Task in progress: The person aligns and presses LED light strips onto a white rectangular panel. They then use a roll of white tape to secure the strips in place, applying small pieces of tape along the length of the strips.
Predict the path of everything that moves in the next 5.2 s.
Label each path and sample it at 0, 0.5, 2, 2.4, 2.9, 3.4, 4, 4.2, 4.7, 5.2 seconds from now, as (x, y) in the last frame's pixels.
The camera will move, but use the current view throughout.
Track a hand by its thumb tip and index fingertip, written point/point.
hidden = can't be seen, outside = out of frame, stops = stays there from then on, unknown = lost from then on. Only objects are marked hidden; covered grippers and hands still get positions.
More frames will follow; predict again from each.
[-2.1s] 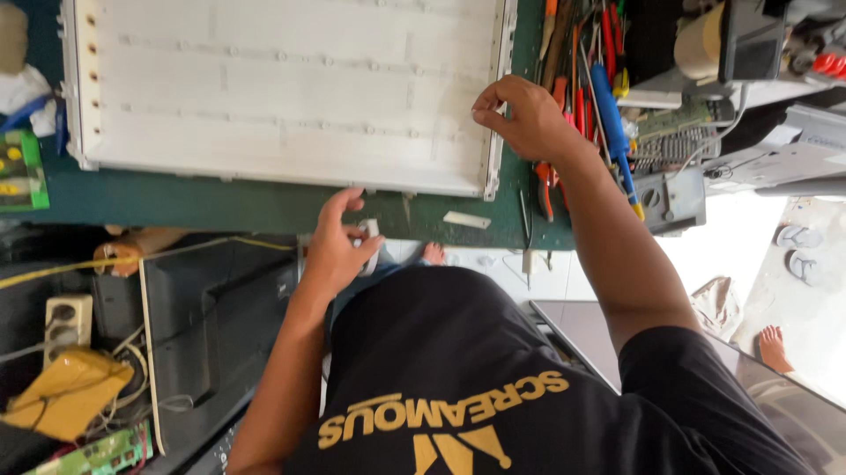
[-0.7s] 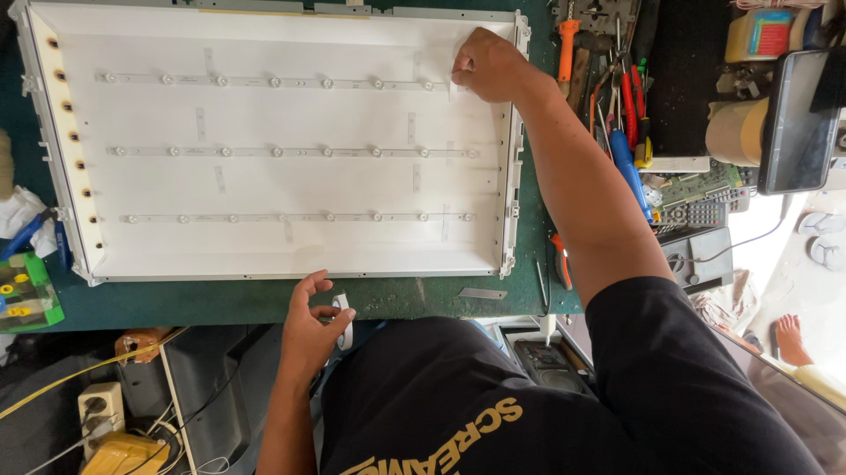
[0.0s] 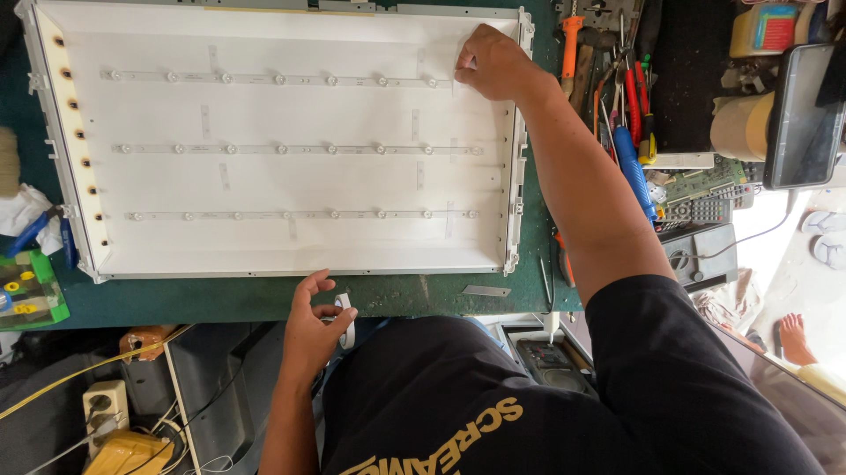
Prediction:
white tape roll: (345, 321) (346, 320) (342, 326) (340, 325) (341, 327) (342, 331) (345, 333) (343, 334) (340, 338) (365, 322)
left hand: (349, 309)/(327, 272) (350, 308)/(329, 271) (347, 317)/(324, 279) (343, 317)/(319, 280) (345, 316)/(321, 280) (346, 320)/(325, 284) (349, 324)/(326, 286) (349, 325)/(325, 286) (344, 330)/(319, 292) (379, 344)/(350, 303)
right hand: (458, 72)/(461, 75) (456, 87)/(464, 76) (459, 77)/(463, 56) (460, 77)/(466, 55) (464, 74)/(463, 78) (466, 77)/(469, 78) (460, 115)/(457, 90) (454, 119)/(456, 87) (453, 118)/(455, 79) (474, 250)/(479, 250)

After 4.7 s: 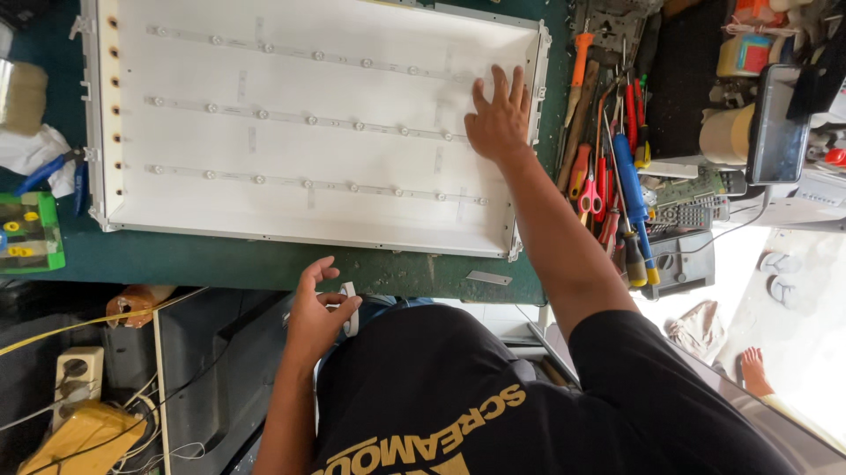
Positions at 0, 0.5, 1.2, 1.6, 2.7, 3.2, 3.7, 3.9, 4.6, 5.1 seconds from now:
white tape roll: (349, 307) (373, 297) (411, 314) (391, 345) (340, 370) (319, 391) (322, 389) (321, 388) (311, 382) (345, 351)
metal cutter blade: (489, 277) (489, 277) (485, 277) (420, 348) (378, 367) (396, 359) (333, 410) (326, 408) (414, 299) hidden
small piece of white tape: hidden hidden hidden hidden hidden hidden hidden hidden (316, 337) (368, 328)
left hand: (355, 299)/(331, 262) (386, 319)/(358, 278) (416, 341)/(396, 299) (390, 369)/(382, 328) (347, 372)/(350, 360) (328, 391)/(322, 349) (336, 386)/(332, 347) (334, 382)/(330, 344) (317, 376)/(311, 330) (362, 362)/(357, 318)
right hand: (471, 114)/(475, 81) (482, 237)/(486, 238) (488, 284)/(488, 276) (403, 360)/(407, 328) (363, 361)/(376, 338) (408, 367)/(405, 358) (364, 401)/(356, 408) (353, 401)/(352, 407) (430, 304)/(425, 298) (404, 298)/(409, 289)

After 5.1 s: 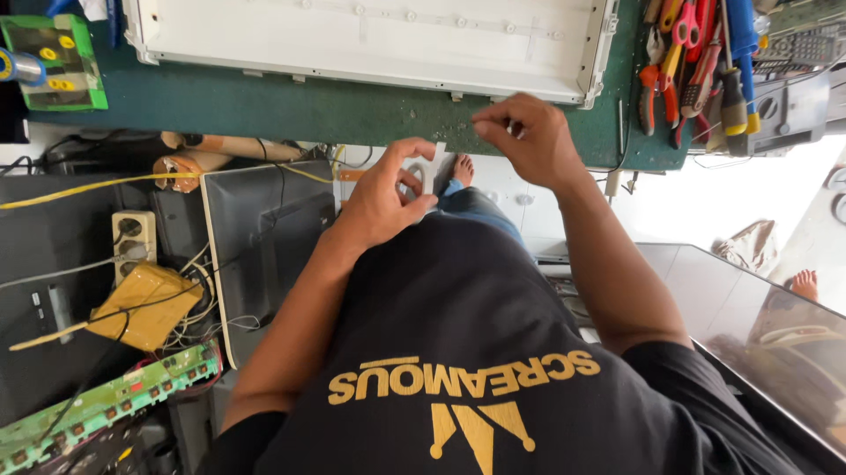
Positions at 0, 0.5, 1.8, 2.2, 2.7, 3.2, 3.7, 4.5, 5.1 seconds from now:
white tape roll: (412, 183) (459, 140) (361, 141) (365, 145) (364, 147) (365, 148) (365, 149) (362, 151) (358, 152)
small piece of white tape: (438, 157) (481, 116) (440, 35) stops
left hand: (431, 196)/(427, 145) (474, 156)/(462, 101) (372, 132)/(353, 86) (373, 135)/(356, 90) (373, 137)/(354, 92) (374, 137)/(355, 90) (374, 138)/(353, 91) (371, 139)/(347, 92) (369, 136)/(346, 94)
right hand: (477, 126)/(482, 116) (481, 102)/(486, 96) (446, 18)/(444, 24) (447, 16)/(445, 22) (441, 24)/(447, 22) (440, 33)/(448, 21) (442, 37)/(447, 19) (444, 23)/(451, 4) (444, 27)/(451, 1)

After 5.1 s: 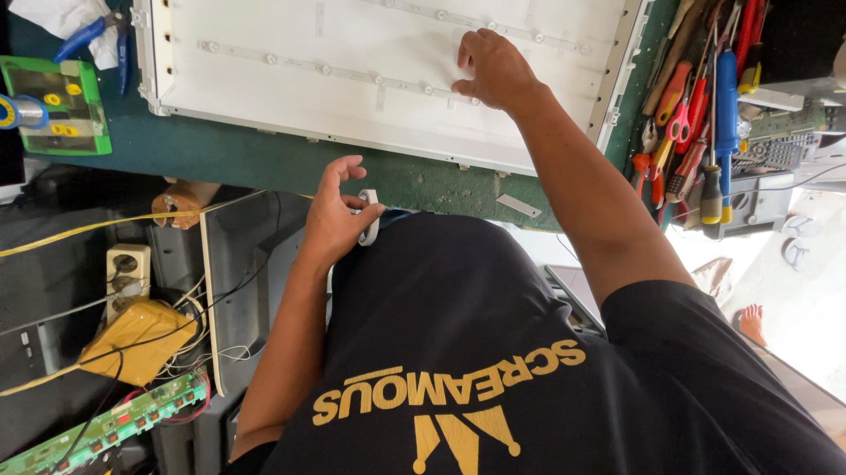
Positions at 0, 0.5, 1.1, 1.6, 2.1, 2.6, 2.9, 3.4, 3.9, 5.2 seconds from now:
white tape roll: (368, 216) (367, 216) (367, 220) (367, 220) (371, 217) (372, 219) (377, 191) (421, 175) (449, 212) (411, 254)
left hand: (379, 203)/(360, 159) (378, 203)/(357, 158) (379, 208)/(358, 163) (378, 209)/(357, 163) (380, 208)/(358, 159) (379, 223)/(353, 182) (383, 215)/(362, 177) (425, 206)/(404, 160) (457, 211)/(456, 192) (422, 254)/(415, 207)
right hand: (457, 87)/(466, 65) (459, 78)/(473, 61) (457, 93)/(464, 90) (461, 96)/(458, 94) (456, 126)/(450, 107) (456, 122)/(457, 82) (459, 120)/(460, 82) (443, 189)/(444, 165) (475, 199)/(479, 198) (517, 213)/(519, 204)

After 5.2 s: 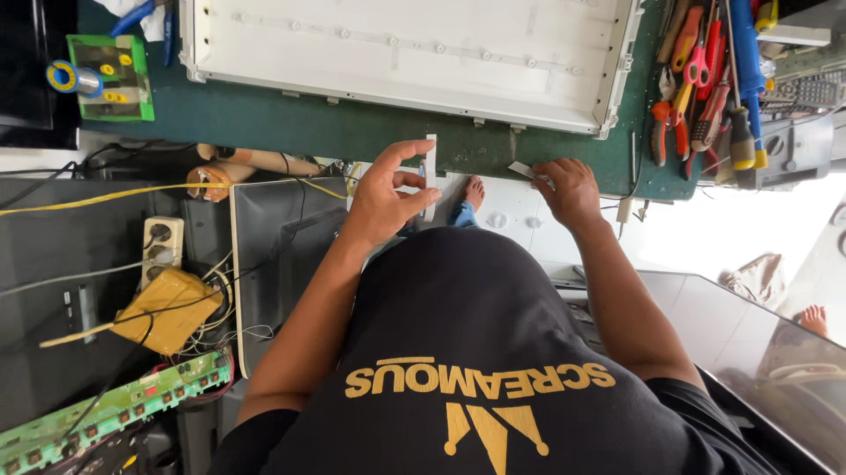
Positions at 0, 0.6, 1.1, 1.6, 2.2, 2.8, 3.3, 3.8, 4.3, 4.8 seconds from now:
white tape roll: (426, 193) (410, 202) (428, 198) (434, 202) (441, 179) (462, 158) (414, 164) (383, 137) (392, 133) (394, 135)
metal cutter blade: (527, 172) (557, 170) (455, 181) (449, 178) (502, 149) stops
small piece of white tape: hidden hidden hidden (448, 156) (463, 155) (520, 97) outside outside stops
left hand: (436, 193)/(427, 145) (422, 202)/(414, 152) (439, 201)/(434, 152) (444, 202)/(446, 149) (454, 198)/(453, 145) (474, 170)/(461, 119) (424, 158)/(410, 126) (392, 132)/(382, 105) (401, 127)/(391, 100) (402, 129)/(392, 103)
right hand: (534, 182)/(535, 173) (552, 171)/(552, 163) (470, 186)/(471, 194) (464, 181)/(463, 179) (497, 148)/(500, 134) (531, 86)/(533, 81) outside outside stops

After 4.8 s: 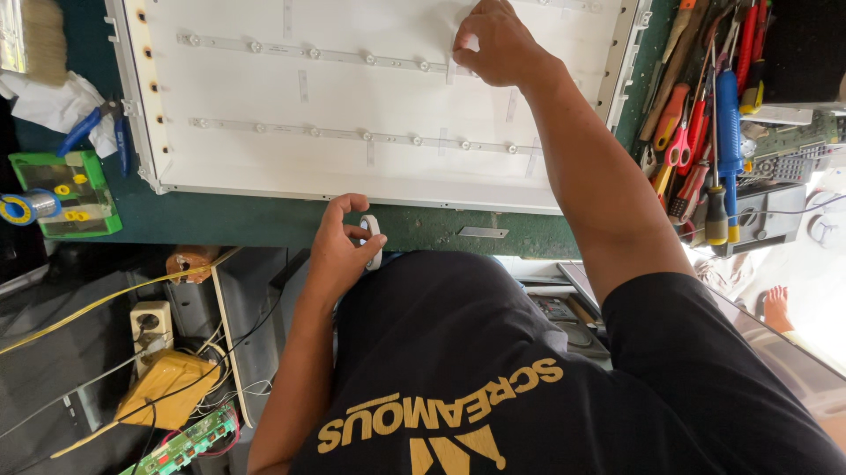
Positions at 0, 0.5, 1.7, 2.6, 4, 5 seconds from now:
white tape roll: (371, 241) (369, 243) (367, 255) (369, 257) (372, 264) (379, 260)
left hand: (379, 235)/(367, 206) (378, 238)/(365, 208) (374, 248)/(359, 216) (376, 249)/(360, 217) (378, 257)/(361, 224) (388, 254)/(370, 219)
right hand: (462, 54)/(460, 60) (456, 57)/(458, 57) (453, 66)/(462, 48) (454, 57)/(463, 27) (461, 62)/(464, 63) (448, 101)/(453, 63)

